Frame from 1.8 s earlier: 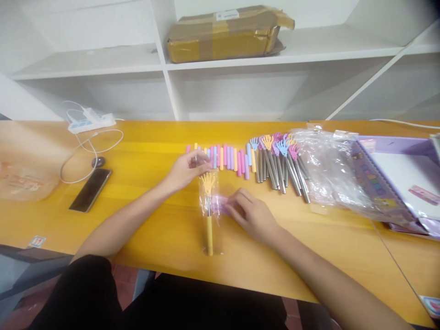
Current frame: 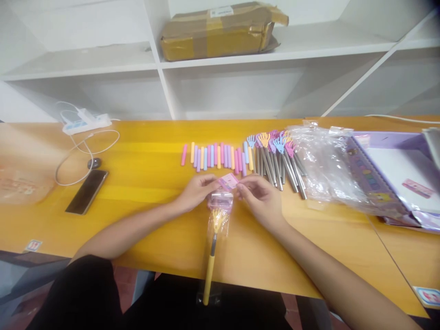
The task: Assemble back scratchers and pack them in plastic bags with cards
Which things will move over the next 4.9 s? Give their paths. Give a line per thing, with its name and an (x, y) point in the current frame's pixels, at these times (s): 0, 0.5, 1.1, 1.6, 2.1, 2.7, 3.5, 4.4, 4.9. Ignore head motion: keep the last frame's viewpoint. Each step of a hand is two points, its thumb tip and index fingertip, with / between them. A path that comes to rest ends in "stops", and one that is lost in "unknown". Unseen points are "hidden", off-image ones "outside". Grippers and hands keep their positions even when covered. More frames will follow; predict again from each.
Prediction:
small pink printed card: (228, 182) (229, 183) (226, 190) (223, 195) (221, 198) (222, 199) stops
left hand: (224, 181)/(223, 188) (221, 180)/(220, 179) (223, 181)/(222, 181) (223, 182)/(222, 182) (221, 182)/(221, 181) (223, 179)/(223, 187) (229, 197)/(231, 205) (231, 206)/(230, 198) (227, 205)/(230, 190)
right hand: (239, 187)/(239, 186) (240, 186)/(239, 184) (239, 193)/(231, 187) (238, 199)/(225, 191) (236, 205)/(222, 196) (237, 196)/(234, 197) (235, 211)/(228, 210) (231, 204)/(239, 202) (227, 203)/(232, 206)

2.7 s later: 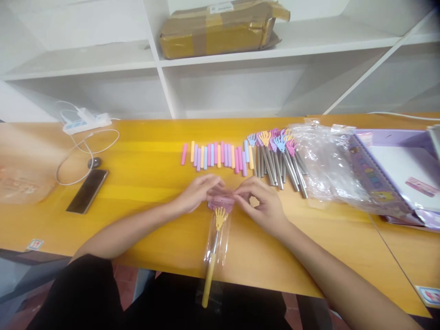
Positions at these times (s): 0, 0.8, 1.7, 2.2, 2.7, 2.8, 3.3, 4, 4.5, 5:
yellow back scratcher in clear plastic bag: (214, 249) (213, 252) (214, 252) (214, 253) (214, 253) (214, 253) (213, 253) (212, 255) (381, 155) hidden
small pink printed card: (221, 198) (223, 200) (224, 197) (225, 198) (225, 198) (225, 198) (224, 199) (227, 201) outside hidden
left hand: (223, 178)/(223, 186) (229, 197)/(231, 204) (231, 205)/(230, 197) (227, 204)/(230, 190) (227, 205)/(231, 193) (227, 205)/(232, 193) (229, 208)/(232, 194) (221, 204)/(231, 197) (205, 173)/(209, 174) (206, 178)/(210, 182)
right hand: (237, 196)/(234, 196) (235, 210)/(228, 209) (231, 203)/(239, 201) (226, 202)/(232, 206) (226, 206)/(233, 207) (226, 207)/(233, 206) (229, 208)/(231, 205) (208, 268)/(209, 255) (360, 169)/(356, 170) unknown

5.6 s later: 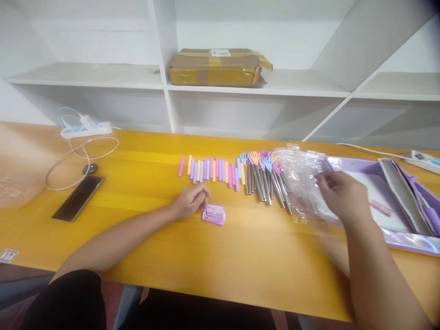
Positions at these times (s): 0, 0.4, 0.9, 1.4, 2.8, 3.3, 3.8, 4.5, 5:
pink handle sleeve: (181, 166) (181, 166) (181, 166) (181, 166) (198, 195) (203, 208) (202, 209) (200, 207) (197, 204)
telescopic metal rod with pink claw: (283, 187) (283, 187) (283, 187) (287, 187) hidden (251, 202) (241, 202) (244, 200) (239, 199)
left hand: (205, 193)/(208, 198) (205, 195)/(208, 200) (181, 168)/(183, 169) (171, 163)/(171, 159) (192, 196)/(197, 196) (196, 209)/(201, 208) (197, 210)/(201, 209) (197, 210)/(201, 206) (195, 207)/(197, 203)
right hand: (319, 179)/(318, 181) (281, 187)/(288, 191) stops

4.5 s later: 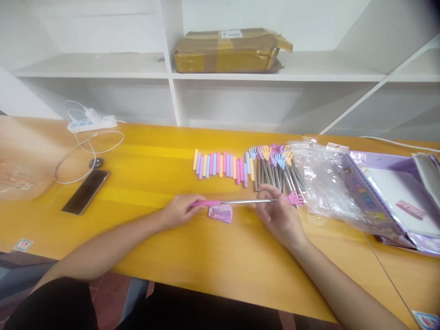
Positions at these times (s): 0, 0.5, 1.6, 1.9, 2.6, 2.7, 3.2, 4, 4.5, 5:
pink handle sleeve: (206, 204) (203, 200) (206, 216) (208, 222) (207, 188) (213, 171) (215, 159) (147, 115) (141, 112) (130, 107)
telescopic metal rod with pink claw: (260, 201) (252, 200) (238, 220) (237, 225) (240, 189) (246, 170) (250, 160) (269, 119) (277, 115) (279, 117)
left hand: (203, 206)/(207, 202) (201, 203)/(203, 199) (207, 223)/(214, 215) (209, 229)/(216, 221) (211, 194)/(211, 189) (216, 180)/(209, 176) (222, 159)/(224, 158) (162, 116)/(163, 115) (155, 114)/(149, 120) (136, 110)/(135, 117)
right hand: (278, 193)/(261, 188) (288, 188)/(278, 195) (252, 215)/(248, 221) (249, 220)/(244, 225) (254, 195)/(246, 183) (265, 176)/(250, 168) (271, 161)/(255, 154) (373, 118)/(365, 124) (407, 119)/(396, 115) (403, 115)/(410, 129)

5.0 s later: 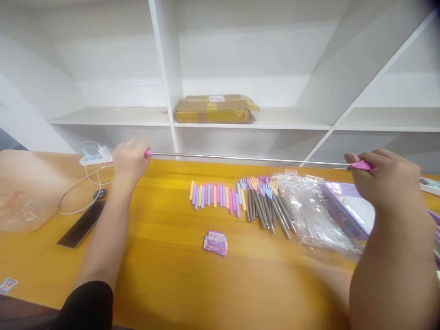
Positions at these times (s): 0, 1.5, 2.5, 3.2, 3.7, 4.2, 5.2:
pink handle sleeve: (144, 152) (149, 153) (206, 180) (211, 187) (206, 190) (201, 190) (189, 190)
telescopic metal rod with pink claw: (256, 159) (257, 161) (242, 180) (232, 189) (229, 193) (225, 195) (223, 194)
left hand: (147, 152)/(146, 157) (151, 149)/(143, 159) (210, 183)/(209, 179) (217, 190)/(213, 185) (214, 195)/(216, 192) (212, 196)/(210, 196) (210, 195)/(207, 196)
right hand: (346, 159)/(356, 169) (343, 163)/(355, 173) (262, 177)/(265, 182) (237, 188)/(240, 192) (233, 193)/(236, 194) stops

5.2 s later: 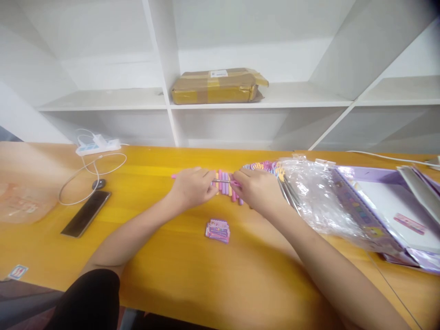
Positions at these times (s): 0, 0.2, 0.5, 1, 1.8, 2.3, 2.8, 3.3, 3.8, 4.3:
pink handle sleeve: (188, 179) (178, 170) (138, 145) (138, 144) (145, 142) (152, 142) (153, 144) (191, 167) (203, 179) (206, 180)
telescopic metal rod with pink claw: (224, 182) (225, 173) (237, 150) (253, 147) (255, 146) (261, 145) (258, 147) (243, 162) (226, 179) (228, 182)
left hand: (210, 183)/(208, 185) (196, 172)/(195, 176) (160, 149)/(157, 155) (154, 148)/(155, 150) (157, 145)/(155, 148) (163, 144)/(164, 143) (161, 144)/(165, 143) (201, 167)/(200, 165) (210, 181)/(214, 177) (209, 183)/(213, 184)
right hand: (233, 180)/(237, 184) (249, 170)/(250, 177) (309, 145)/(312, 159) (347, 140)/(349, 155) (344, 144)/(361, 156) (347, 146)/(354, 153) (343, 145)/(345, 155) (279, 155)/(280, 161) (234, 178)/(237, 180) (232, 182)/(235, 183)

